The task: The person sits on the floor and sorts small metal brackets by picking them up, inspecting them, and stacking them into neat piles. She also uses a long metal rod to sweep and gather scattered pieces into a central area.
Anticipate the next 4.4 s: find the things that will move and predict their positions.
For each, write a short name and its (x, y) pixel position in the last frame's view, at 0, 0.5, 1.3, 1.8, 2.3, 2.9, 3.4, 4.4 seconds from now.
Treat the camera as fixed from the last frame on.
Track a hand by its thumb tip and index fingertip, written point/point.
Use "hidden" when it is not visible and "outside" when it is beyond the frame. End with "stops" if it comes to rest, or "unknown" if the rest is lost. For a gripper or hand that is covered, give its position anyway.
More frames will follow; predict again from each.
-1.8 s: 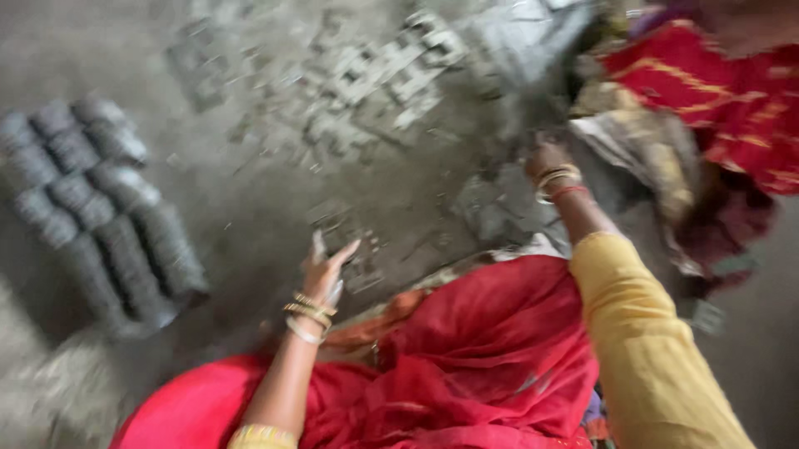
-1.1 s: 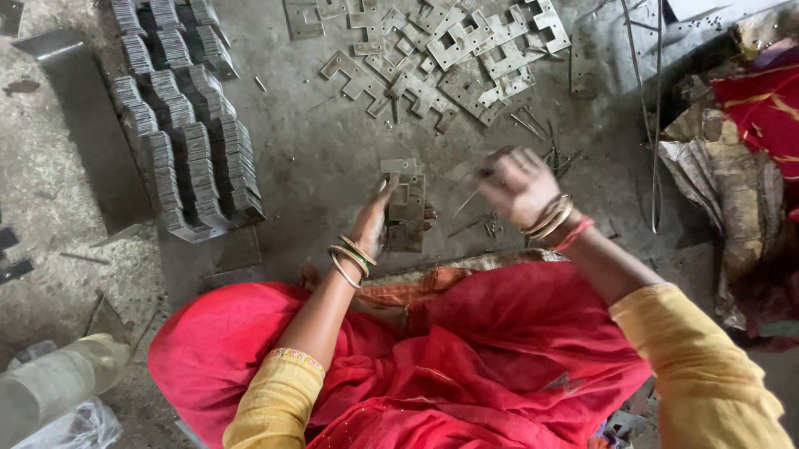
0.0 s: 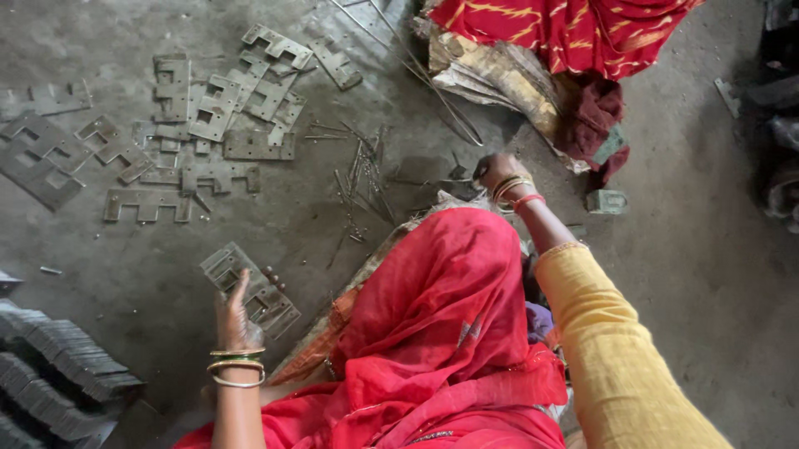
stack of notched metal brackets: (252, 292) (254, 279) (201, 292) (194, 319) (199, 313) (201, 309) (205, 303) (128, 328)
dark notched metal bracket: (459, 186) (301, 185) hidden hidden hidden hidden hidden hidden
notched metal bracket: hidden hidden (554, 233) (557, 221) (576, 234) hidden hidden hidden
notched metal bracket: hidden hidden hidden (546, 280) (546, 280) (549, 287) (585, 266) (290, 210)
left hand: (246, 271)/(240, 262) (244, 273)/(247, 255) (140, 310)/(165, 285) (137, 338)/(144, 312) (140, 329)/(149, 304) (141, 322)/(179, 273) (153, 308)/(177, 267) (126, 311)/(119, 299)
right hand: (482, 176)/(477, 174) (309, 186)/(313, 169) (578, 183)/(587, 178) (552, 236)/(574, 226) (581, 240)/(589, 227) (585, 288)/(567, 274) (621, 271)/(618, 265) (269, 202)/(267, 190)

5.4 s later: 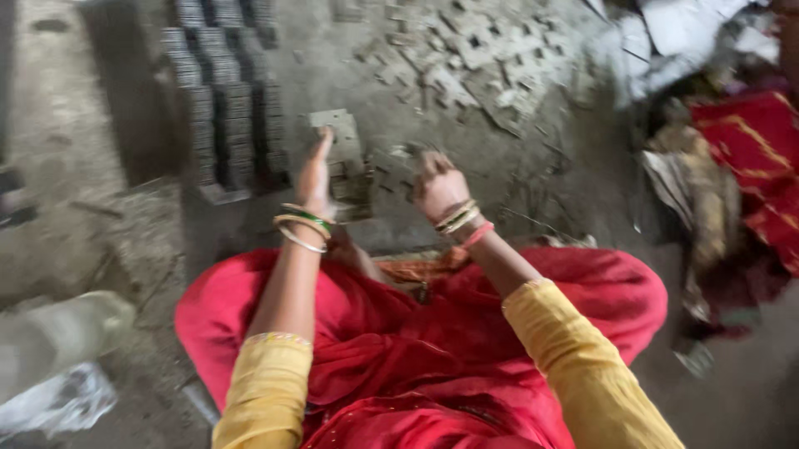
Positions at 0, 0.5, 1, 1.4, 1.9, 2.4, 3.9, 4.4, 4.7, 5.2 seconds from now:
stack of notched metal brackets: (341, 165) (368, 159) (360, 155) (358, 153) (352, 155) (342, 151) (415, 211) (412, 217) (391, 213) (389, 209)
left hand: (326, 128)/(334, 129) (320, 125)/(359, 121) (334, 125)/(373, 124) (347, 133)/(353, 119) (334, 136)/(333, 126) (298, 120)/(346, 123) (426, 219)/(401, 179) (423, 218)/(392, 219) (365, 150)/(365, 188) (344, 161)/(350, 158)
right hand: (419, 182)/(424, 159) (417, 170)/(418, 146) (368, 187)/(360, 161) (380, 179)/(388, 154) (423, 161)/(450, 113) (411, 191)/(421, 160) (404, 231)/(415, 192) (408, 231)/(415, 208) (410, 225)/(414, 208) (407, 223)/(423, 195)

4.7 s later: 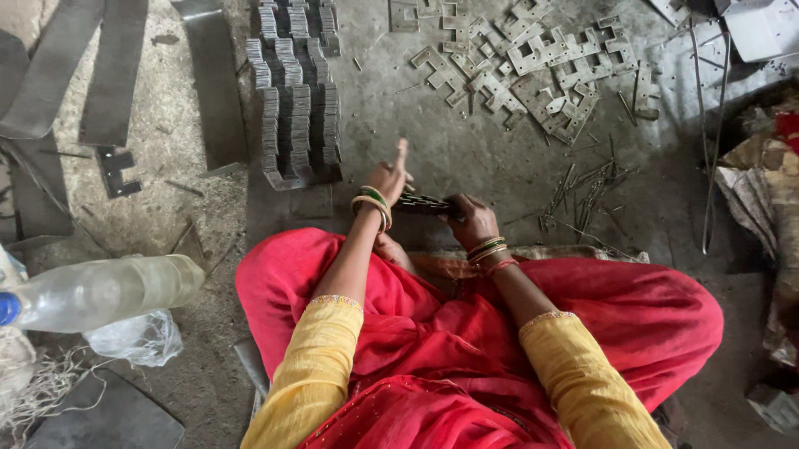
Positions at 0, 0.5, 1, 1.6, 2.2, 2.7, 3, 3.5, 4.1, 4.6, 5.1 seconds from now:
stack of notched metal brackets: (427, 205) (426, 202) (441, 204) (444, 203) (440, 202) (441, 189) (455, 195) (463, 203) (297, 189) hidden hidden
left hand: (405, 145)/(406, 183) (386, 155)/(395, 157) (425, 201)/(425, 194) (423, 209)/(427, 199) (429, 191)/(425, 186) (411, 155)/(418, 171) (444, 205)/(445, 177) (442, 197)/(456, 179) (293, 195)/(287, 171) (282, 164)/(285, 140) (429, 165)/(429, 158)
right hand: (443, 215)/(448, 200) (441, 214)/(457, 188) (453, 213)/(450, 184) (445, 217)/(447, 183) (450, 217)/(447, 183) (454, 204)/(467, 175) (461, 205)/(485, 172) (464, 215)/(490, 177) (629, 203)/(655, 181) (632, 197)/(656, 184) (668, 216)/(684, 222)

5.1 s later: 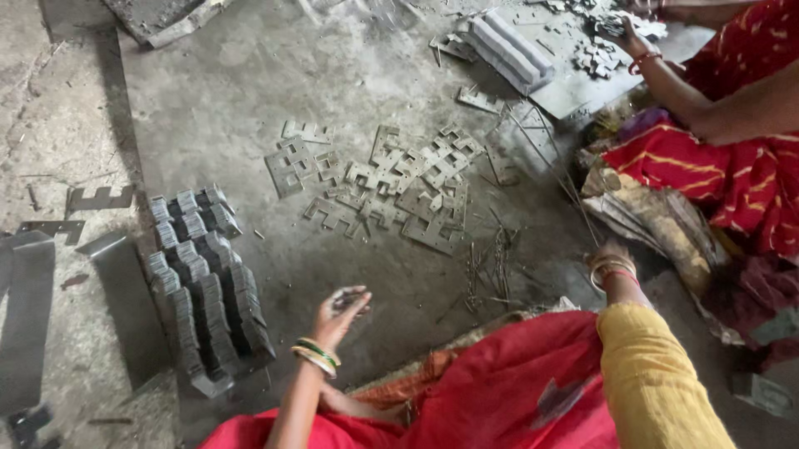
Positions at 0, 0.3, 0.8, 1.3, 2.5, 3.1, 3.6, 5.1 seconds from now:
long bent metal rod: (556, 175) (556, 175) (547, 158) (470, 119) (462, 120) (448, 190) (545, 193) (331, 189)
left hand: (364, 298)/(362, 290) (383, 309)/(369, 300) (380, 318)/(366, 293) (384, 328)/(367, 290) (368, 300)/(367, 280) (382, 297)/(369, 272) (383, 296)/(366, 272) (370, 300)/(327, 275)
right hand: (582, 252)/(597, 250) (596, 247)/(606, 236) (563, 219)/(575, 207) (479, 173)/(494, 161) (487, 187)/(493, 173) (467, 251)/(477, 223) (557, 245)/(567, 237) (379, 238)/(383, 214)

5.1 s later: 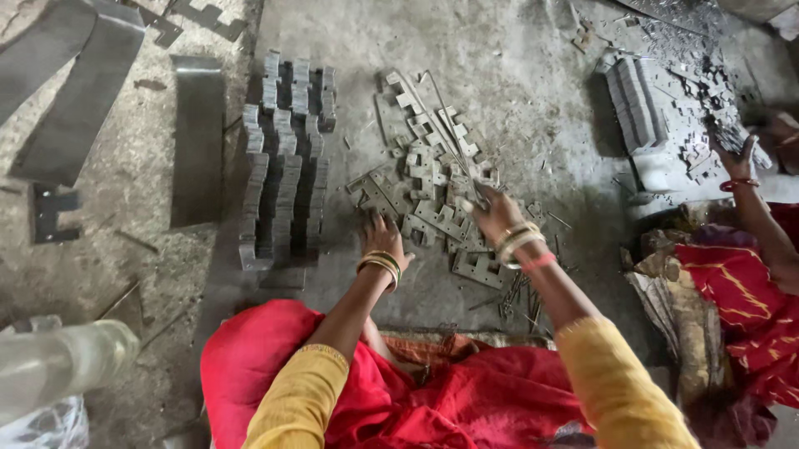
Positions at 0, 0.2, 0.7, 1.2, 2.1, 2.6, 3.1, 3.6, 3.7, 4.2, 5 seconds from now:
long bent metal rod: (447, 137) (466, 206) (519, 208) (501, 251) (639, 218) stops
rusty notched metal bracket: hidden hidden hidden hidden (487, 282) (490, 285) (522, 296) (528, 283) (528, 280) (544, 257) (554, 265)
left hand: (413, 257)/(383, 212) (414, 263)/(388, 217) (413, 279)/(393, 223) (414, 288)/(401, 227) (417, 247)/(412, 242) (415, 251)/(408, 246) (416, 252)/(408, 246) (418, 252)/(410, 245) (416, 251)/(408, 244) (418, 256)/(408, 247) (418, 257)/(407, 249)
right hand: (464, 207)/(474, 187) (498, 259)/(500, 233) (522, 256)/(539, 235) (532, 325)/(540, 298) (513, 286)/(494, 269) (506, 294)/(498, 288) (542, 291)/(547, 290) (543, 279)/(554, 280) (547, 280)/(562, 282) (561, 257)/(563, 265) (568, 263)/(579, 264)

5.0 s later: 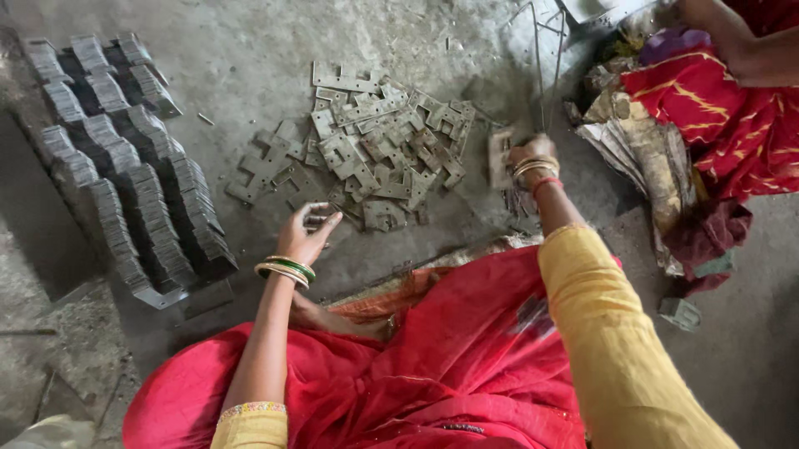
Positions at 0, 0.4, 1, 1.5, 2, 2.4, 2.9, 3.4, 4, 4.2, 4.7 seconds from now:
rusty notched metal bracket: (501, 157) (497, 214) (457, 89) (457, 89) hidden hidden hidden hidden hidden hidden hidden
small stack of shiny metal brackets: hidden hidden hidden (339, 227) (326, 221) (325, 227) (327, 232) (328, 230) (322, 212) stops
grey notched metal bracket: hidden hidden hidden hidden (435, 98) (463, 87) stops
left hand: (338, 217)/(326, 210) (338, 218)/(326, 210) (365, 217)/(379, 226) (330, 210)/(350, 213) (297, 199)/(336, 198) (315, 209)/(323, 205) (323, 218)/(327, 215) (325, 216)/(328, 209) (292, 190)/(330, 187) (297, 191)/(318, 179) (302, 196)/(320, 184)
right hand: (516, 148)/(529, 145) (508, 198)/(505, 191) (463, 198)/(452, 194) (481, 123)/(481, 109) (463, 96)/(458, 93) (488, 124)/(497, 96) (506, 126)/(520, 111) (507, 126)/(521, 115) (382, 164)/(382, 138) (426, 137)/(435, 112) (417, 131)/(419, 114)

